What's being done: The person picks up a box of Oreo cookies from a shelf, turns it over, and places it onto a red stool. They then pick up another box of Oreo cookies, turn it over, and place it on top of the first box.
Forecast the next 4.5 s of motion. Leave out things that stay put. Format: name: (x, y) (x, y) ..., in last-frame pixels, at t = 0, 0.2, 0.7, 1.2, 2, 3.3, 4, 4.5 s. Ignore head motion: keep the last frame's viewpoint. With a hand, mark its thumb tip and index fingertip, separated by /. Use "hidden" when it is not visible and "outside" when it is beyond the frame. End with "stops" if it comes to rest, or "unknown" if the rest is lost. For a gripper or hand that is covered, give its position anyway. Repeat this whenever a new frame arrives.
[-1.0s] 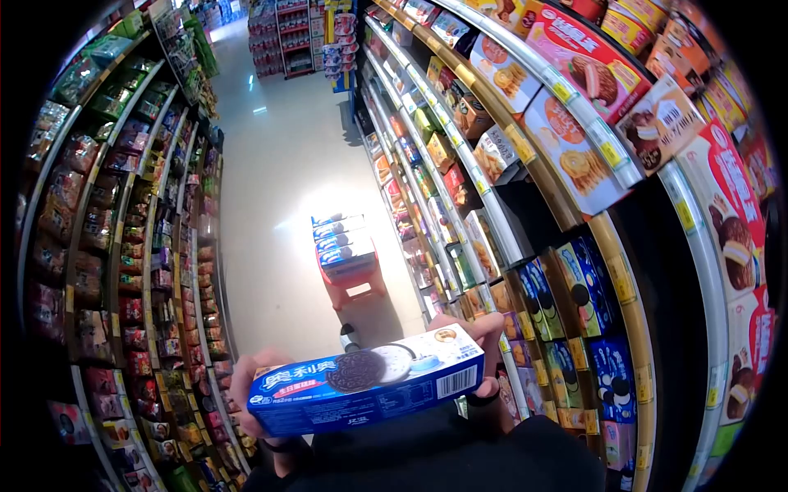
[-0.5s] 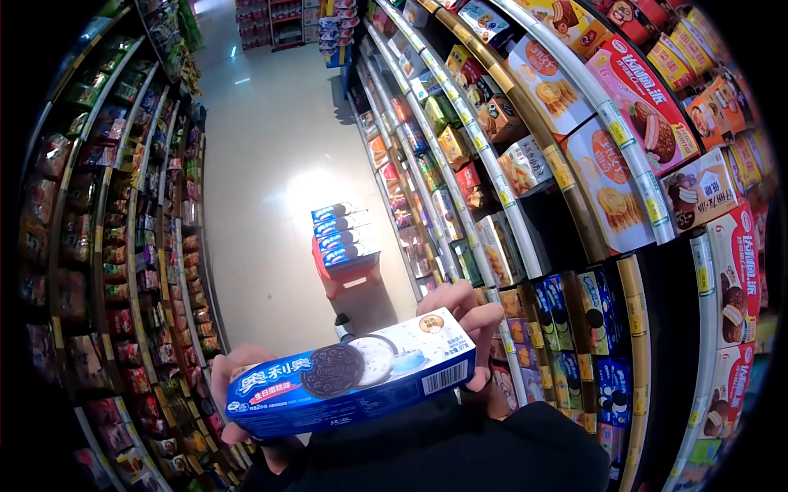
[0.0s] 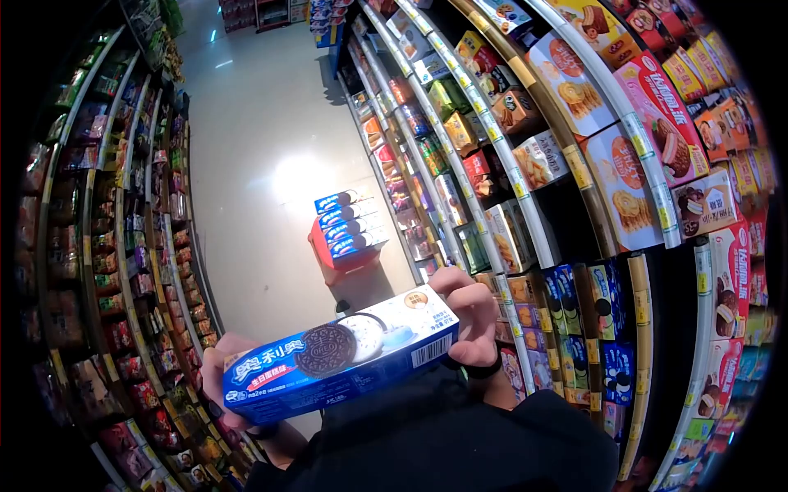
blue and white Oreo box: (342, 353) (311, 344) (307, 316) (407, 238) (357, 218) (340, 199) stops
left hand: (235, 430)/(243, 357) (211, 416)/(222, 352) (204, 410)/(210, 348) (316, 261)/(305, 251) (333, 234)/(325, 234) (322, 200)/(318, 205) (319, 283)/(317, 294) (314, 291)/(312, 297)
right hand: (453, 352)/(445, 309) (416, 338)/(408, 302) (412, 292)/(401, 260) (495, 242)/(490, 210) (393, 211)/(391, 194) (365, 186)/(363, 190) (413, 253)/(413, 260) (434, 284)/(432, 287)

